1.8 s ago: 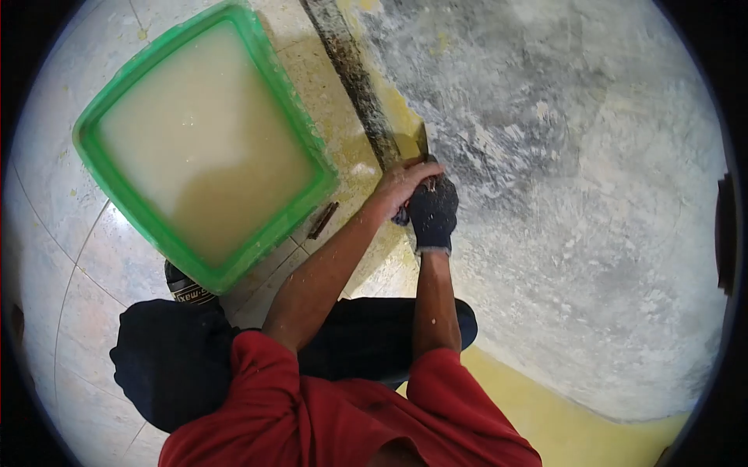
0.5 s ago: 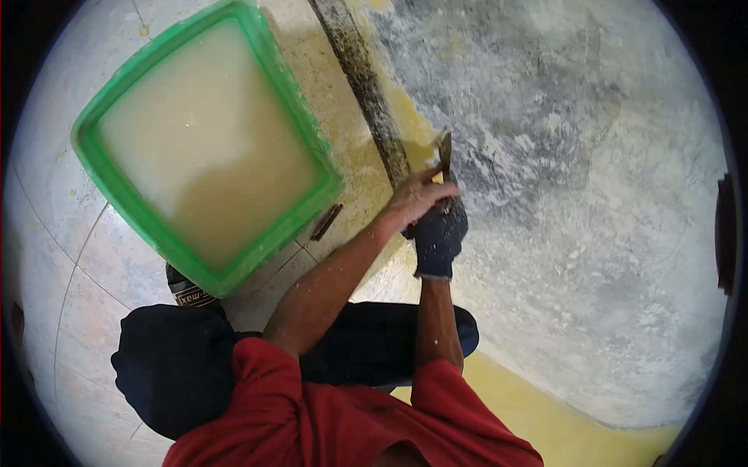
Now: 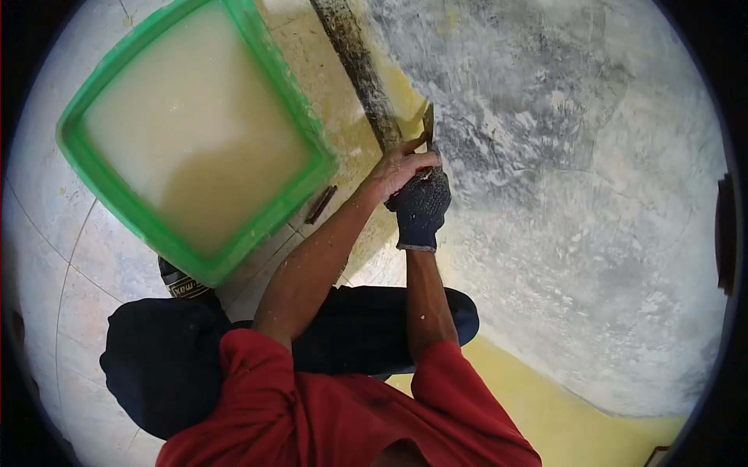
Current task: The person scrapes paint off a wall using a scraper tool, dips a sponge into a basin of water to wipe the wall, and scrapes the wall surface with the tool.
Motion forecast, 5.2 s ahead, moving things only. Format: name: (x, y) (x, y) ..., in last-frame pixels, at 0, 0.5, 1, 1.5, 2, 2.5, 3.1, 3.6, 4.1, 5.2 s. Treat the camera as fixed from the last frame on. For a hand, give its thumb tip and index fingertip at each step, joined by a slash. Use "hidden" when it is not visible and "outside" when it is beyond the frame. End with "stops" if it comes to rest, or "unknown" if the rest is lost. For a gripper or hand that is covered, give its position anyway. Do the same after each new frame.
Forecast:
metal scraper with wooden handle: (430, 133) (446, 143) (427, 136) (443, 145) (436, 154) (429, 145) (432, 151) (428, 145) (433, 146) (434, 148)
dark gray and orange wiping rag (sponge): (393, 201) (412, 207) (398, 200) (432, 208) (425, 212) (419, 204) (418, 211) (406, 201) (418, 202) (418, 203)
left hand: (440, 160)/(430, 144) (450, 165)/(443, 152) (437, 157)/(435, 159) (463, 159)/(461, 171) (454, 170)/(446, 172) (447, 166)/(437, 168) (448, 173)/(432, 172) (448, 171)/(436, 168) (449, 162)/(438, 158) (448, 166)/(434, 167)
right hand: (404, 176)/(419, 170) (423, 182)/(430, 176) (414, 174)/(421, 170) (443, 189)/(450, 184) (427, 200)/(432, 204) (424, 196)/(427, 190) (419, 189)/(417, 190) (413, 186)/(412, 181) (425, 174)/(425, 174) (419, 189)/(423, 188)

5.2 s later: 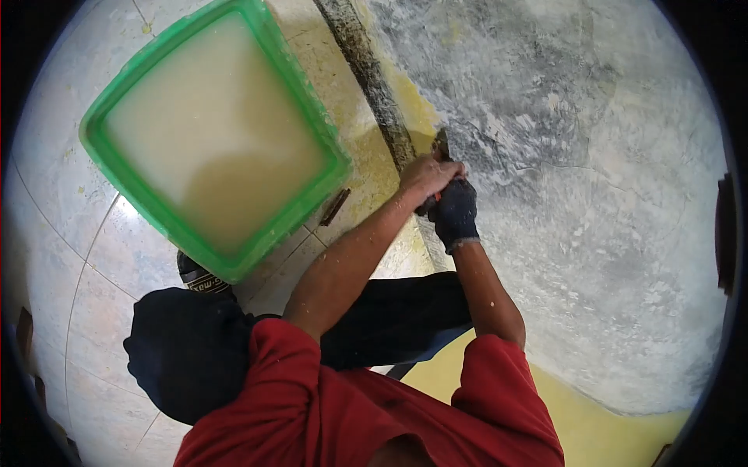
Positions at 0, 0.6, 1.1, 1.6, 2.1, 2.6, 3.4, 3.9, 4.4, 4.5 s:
metal scraper with wooden handle: (442, 151) (436, 148) (428, 155) (436, 199) (434, 204) (437, 198) (452, 206) (477, 220) (468, 192) (465, 191)
dark gray and orange wiping rag (sponge): (428, 203) (424, 198) (420, 204) (410, 216) (399, 225) (415, 235) (426, 269) (446, 245) (451, 229) (448, 218)
left hand: (455, 168)/(442, 169) (450, 161)/(442, 169) (443, 168)/(438, 177) (419, 180)/(413, 197) (417, 198)/(414, 207) (437, 212)/(427, 226) (447, 246)/(441, 257) (458, 212)/(463, 224) (456, 193)/(467, 206) (453, 190)/(455, 201)
right hand: (429, 189)/(432, 188) (429, 175)/(426, 187) (423, 189)/(427, 187) (434, 215)/(424, 212) (431, 221)/(422, 215) (425, 217)/(420, 214) (446, 225)/(445, 219) (475, 233)/(467, 225) (472, 222)/(469, 200) (469, 217)/(464, 200)

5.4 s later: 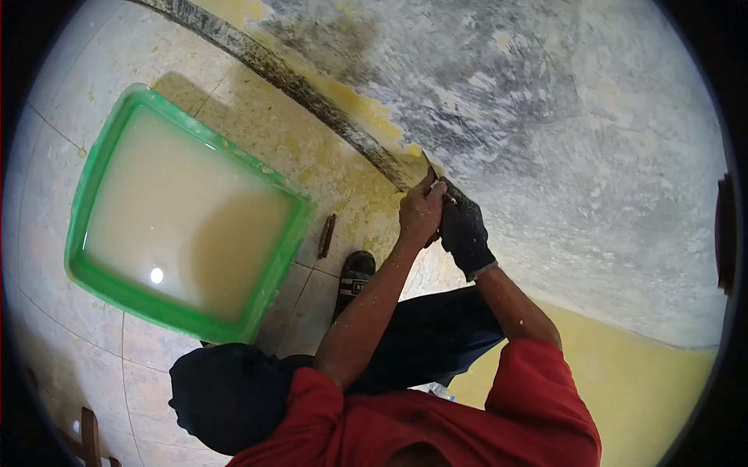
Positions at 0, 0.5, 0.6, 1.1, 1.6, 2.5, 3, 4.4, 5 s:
metal scraper with wooden handle: (435, 172) (420, 164) (430, 171) (433, 174) (423, 170) (435, 181) (421, 175) hidden hidden
dark gray and orange wiping rag (sponge): (434, 236) (425, 228) (448, 205) (444, 234) (423, 230) (433, 238) (420, 231) (489, 182) (395, 19)
left hand: (443, 183)/(438, 175) (436, 177)/(425, 171) (443, 184)/(430, 177) (451, 191)/(441, 192) (459, 192)/(437, 183) (461, 205)/(426, 180) (446, 195)/(423, 189) (510, 148)/(499, 151) outside
right hand: (449, 202)/(441, 191) (429, 193)/(424, 191) (432, 199)/(427, 195) (437, 217)/(439, 206) (432, 212)/(429, 207) (432, 228)/(433, 221) (425, 216)/(424, 216) (703, 257)/(695, 211) unknown

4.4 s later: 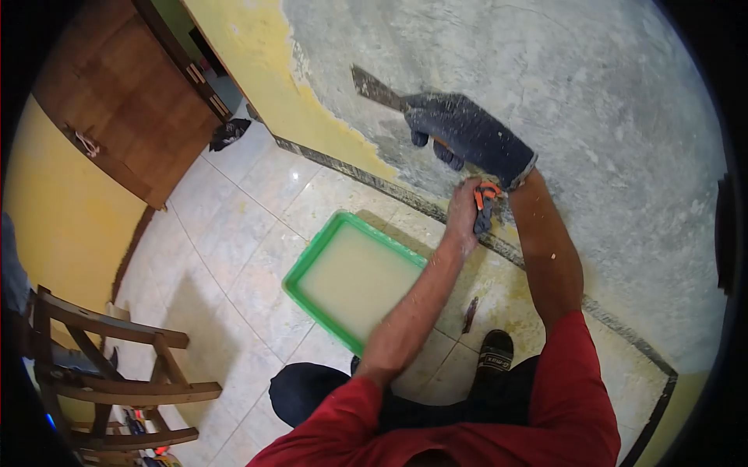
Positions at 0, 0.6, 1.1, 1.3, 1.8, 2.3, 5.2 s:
metal scraper with wooden handle: (392, 98) (446, 5) (429, 4) (469, 4) (450, 45) (452, 109) (573, 214)
dark gray and orange wiping rag (sponge): (485, 203) (384, 162) (386, 153) (386, 149) (348, 132) (350, 174) (525, 244)
left hand: (474, 177)/(482, 184) (378, 133)/(391, 142) (374, 120)/(383, 128) (372, 116)/(388, 125) (329, 100)/(346, 113) (351, 160)/(357, 174) (510, 232)/(501, 234)
right hand: (418, 118)/(407, 123) (446, 41)/(444, 50) (451, 29)/(445, 46) (474, 33)/(471, 32) (456, 76)/(455, 57) (446, 122)/(455, 109) (571, 238)/(565, 220)

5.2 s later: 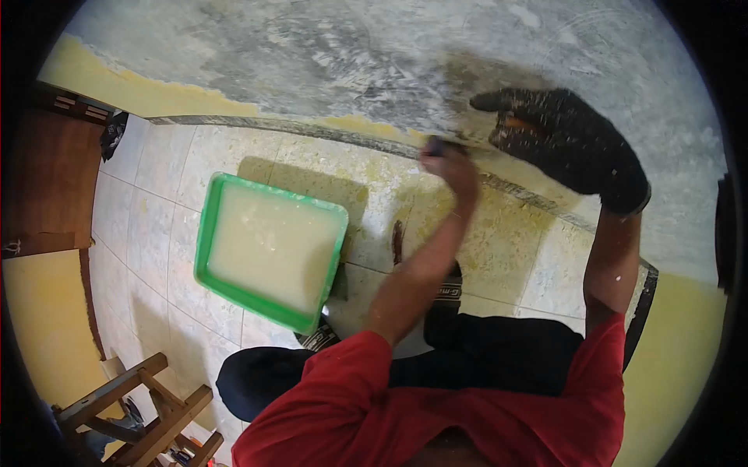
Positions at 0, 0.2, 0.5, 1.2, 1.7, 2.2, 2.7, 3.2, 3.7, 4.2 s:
metal scraper with wooden handle: (503, 120) (515, 149) (504, 166) (505, 187) (461, 136) (440, 171) (467, 165) (474, 167) (467, 168) (475, 167)
dark gray and orange wiping rag (sponge): (443, 148) (332, 126) (410, 142) (378, 131) (491, 176) (461, 223) (476, 216) (483, 233) (479, 204) (486, 204)
left hand: (418, 138)/(408, 141) (331, 119)/(328, 124) (387, 142)/(396, 130) (375, 125)/(362, 127) (493, 183)/(484, 168) (439, 180)/(466, 193) (470, 176)/(484, 197) (484, 187)/(490, 204) (502, 216)/(470, 186) (508, 218)/(473, 179)
right hand: (502, 167)/(487, 130) (521, 181)/(505, 147) (523, 188)/(508, 151) (521, 214)/(505, 177) (487, 175)/(474, 135) (453, 195)/(448, 183) (480, 194)/(478, 179) (481, 198)/(479, 191) (478, 202)/(470, 190) (497, 203)/(483, 188)

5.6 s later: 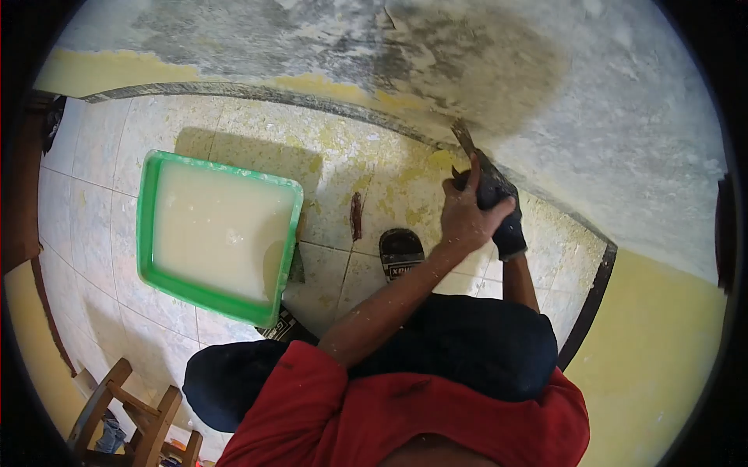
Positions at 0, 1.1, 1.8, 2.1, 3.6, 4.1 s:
metal scraper with wooden handle: (469, 146) (462, 141) (445, 136) (428, 131) (422, 128) (441, 134)
dark gray and orange wiping rag (sponge): (482, 187) (480, 182) (465, 175) (449, 167) (439, 166) (460, 171)
left hand: (509, 207)/(468, 158) (510, 199)/(468, 159) (484, 187)/(445, 149) (475, 182)/(438, 148) (470, 176)/(428, 148) (484, 176)/(438, 145)
right hand: (491, 191)/(474, 174) (493, 181)/(474, 169) (465, 175)/(450, 162) (470, 179)/(447, 164) (445, 174)/(430, 163) (458, 167)/(440, 158)

